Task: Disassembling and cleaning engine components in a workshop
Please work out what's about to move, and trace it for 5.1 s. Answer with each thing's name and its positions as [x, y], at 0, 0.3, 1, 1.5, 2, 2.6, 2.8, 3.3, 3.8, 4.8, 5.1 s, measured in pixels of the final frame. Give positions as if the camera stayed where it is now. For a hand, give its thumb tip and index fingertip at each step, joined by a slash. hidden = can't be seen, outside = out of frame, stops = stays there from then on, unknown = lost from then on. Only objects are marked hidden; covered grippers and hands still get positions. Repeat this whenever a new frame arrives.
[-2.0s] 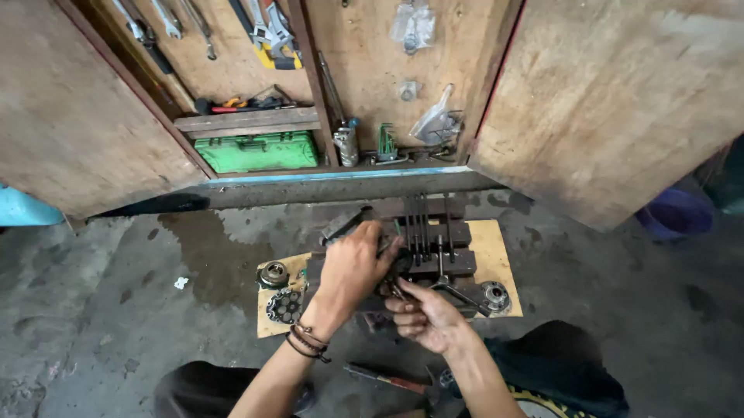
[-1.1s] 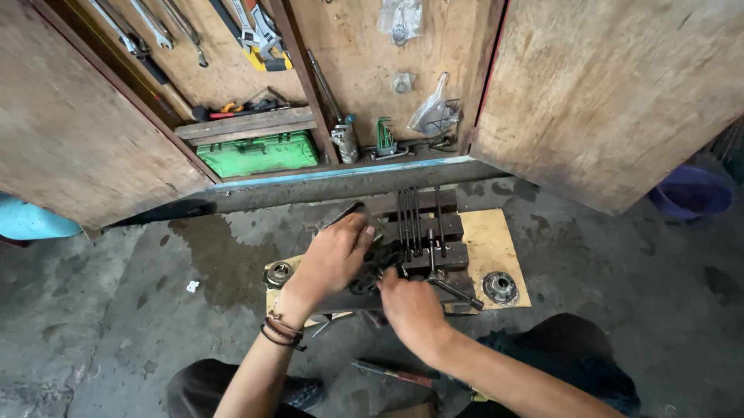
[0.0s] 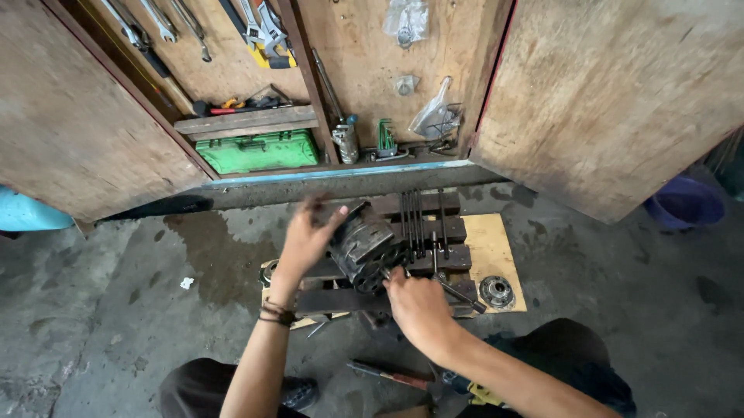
left hand: [345, 213]/[331, 198] [351, 225]/[351, 224] [351, 226]/[333, 240] [333, 235]/[338, 226] [337, 233]/[340, 226] [334, 232]/[338, 229] [334, 234]/[336, 235] [339, 230]/[340, 223] [332, 233]/[336, 224] [339, 230]/[343, 235] [338, 232]/[339, 239]
right hand: [390, 283]/[400, 273] [394, 270]/[395, 288] [387, 285]/[397, 305] [391, 272]/[394, 293] [401, 290]/[405, 294] [391, 272]/[393, 291] [392, 269]/[395, 288] [406, 288]/[406, 263] [396, 271]/[398, 284] [398, 266]/[397, 276] [399, 268]/[391, 285]

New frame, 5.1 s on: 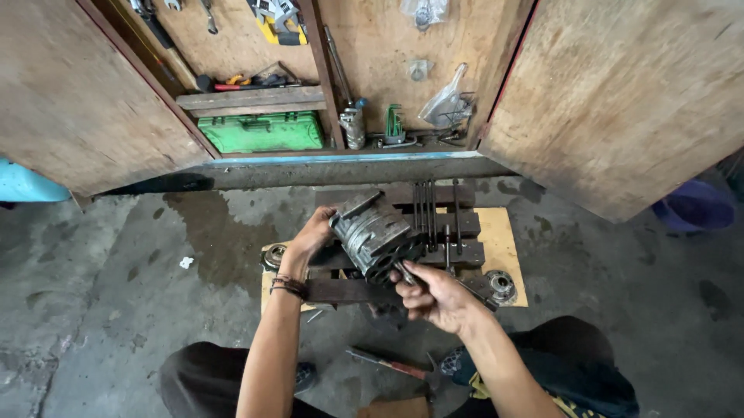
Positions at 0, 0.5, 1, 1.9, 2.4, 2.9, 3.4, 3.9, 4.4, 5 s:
right hand: [407, 259]/[398, 276] [420, 310]/[416, 319] [417, 303]/[414, 317] [439, 296]/[416, 316] [417, 309]/[415, 288] [419, 310]/[419, 299] [408, 306]/[423, 275] [407, 280]/[416, 280] [409, 266]/[406, 282] [405, 281]/[414, 266]

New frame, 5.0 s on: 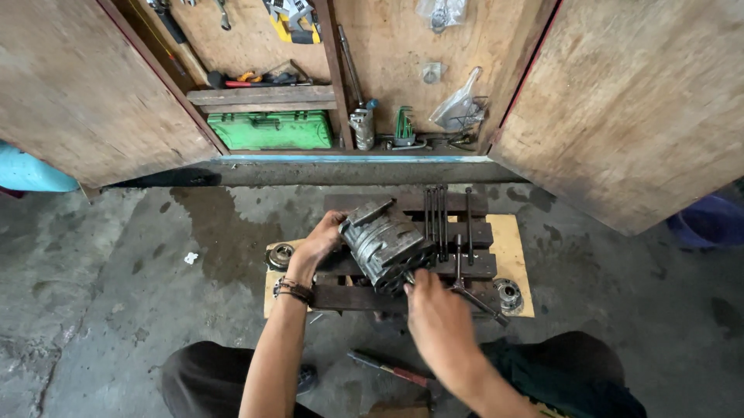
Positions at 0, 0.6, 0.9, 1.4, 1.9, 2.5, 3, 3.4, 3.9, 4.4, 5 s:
dark teal cloth with yellow print: [560, 382] [560, 382] [560, 382] [560, 382] [560, 382] [560, 382] [560, 382] [560, 382] [552, 388] [508, 356] [442, 307]
left hand: [353, 227]/[355, 219] [353, 227]/[365, 219] [356, 222]/[357, 216] [340, 221]/[345, 213] [344, 224]/[353, 219] [339, 224]/[347, 218] [346, 222]/[346, 220] [337, 225]/[349, 220] [343, 234]/[331, 201] [406, 279]/[374, 239] [394, 281]/[389, 239]
right hand: [413, 290]/[423, 275] [412, 275]/[407, 291] [422, 269]/[415, 287] [413, 285]/[426, 282] [407, 280]/[414, 309] [412, 277]/[423, 277] [411, 282]/[409, 303] [494, 333]/[497, 313] [529, 381]/[535, 367] [487, 333]/[480, 319] [418, 271]/[423, 260]

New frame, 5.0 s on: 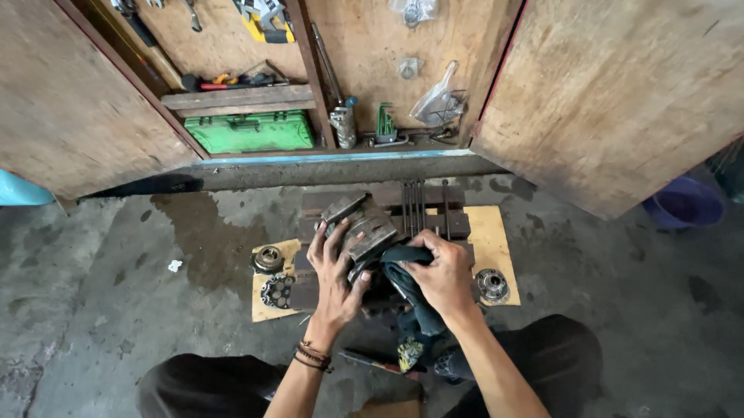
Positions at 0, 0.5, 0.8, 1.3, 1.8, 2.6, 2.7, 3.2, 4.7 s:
dark teal cloth with yellow print: [416, 296] [414, 297] [412, 300] [394, 323] [377, 344] [391, 345] [357, 353] [373, 347] [396, 345]
left hand: [373, 274]/[367, 232] [368, 277]/[364, 233] [364, 283]/[360, 234] [319, 260]/[302, 221] [324, 256]/[315, 217] [323, 250]/[317, 217] [323, 251]/[318, 216] [326, 249]/[321, 215] [327, 219]/[339, 234]
right hand: [398, 263]/[403, 252] [395, 263]/[407, 255] [408, 270]/[418, 255] [395, 290]/[408, 294] [396, 281]/[389, 298] [391, 280]/[392, 304] [392, 280]/[394, 293] [399, 276]/[402, 299] [375, 295]/[409, 265]

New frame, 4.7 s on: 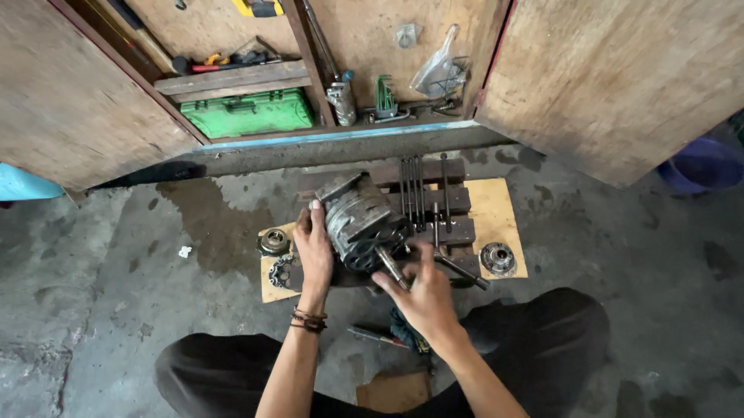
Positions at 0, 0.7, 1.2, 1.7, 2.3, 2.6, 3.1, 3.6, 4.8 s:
grey metal compressor body with shaft: [363, 223] [363, 222] [364, 222] [360, 222] [365, 225] [364, 226] [363, 223] [362, 218] [336, 231]
left hand: [320, 202]/[334, 218] [319, 202]/[335, 213] [326, 201]/[320, 213] [326, 205]/[323, 211] [318, 211]/[322, 214] [317, 208]/[322, 213] [315, 208]/[322, 216] [316, 201]/[332, 201] [283, 210]/[291, 219]
right hand: [372, 279]/[407, 247] [360, 269]/[410, 236] [359, 270]/[407, 237] [357, 277]/[408, 238] [360, 281]/[411, 238] [358, 278]/[413, 238] [372, 277]/[412, 238] [381, 269]/[387, 275] [373, 286]/[369, 278]

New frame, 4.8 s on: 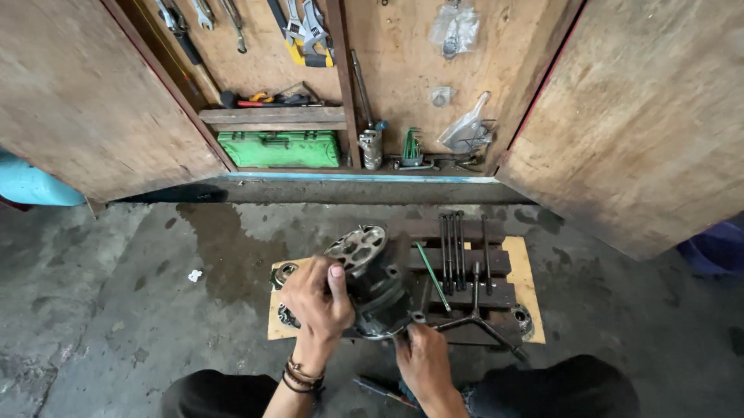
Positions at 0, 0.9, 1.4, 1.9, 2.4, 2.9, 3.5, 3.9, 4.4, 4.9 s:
grey metal compressor body with shaft: [374, 283] [366, 287] [367, 295] [368, 293] [378, 306] [354, 306] [356, 291] [382, 271] [379, 282] [387, 279]
left hand: [337, 264]/[340, 271] [329, 285]/[341, 296] [333, 291]/[343, 297] [340, 297]/[346, 304] [361, 324]/[364, 318] [329, 321]/[334, 323] [328, 308]/[334, 307] [363, 276]/[365, 284] [366, 288]/[366, 293] [362, 293]/[365, 296]
right hand: [399, 341]/[396, 332] [385, 336]/[385, 333] [376, 359]/[386, 347] [395, 342]/[388, 356] [407, 357]/[397, 364] [382, 355]/[379, 349] [390, 324]/[386, 311] [409, 317]/[399, 312] [410, 350]/[402, 333] [432, 362]/[432, 353]

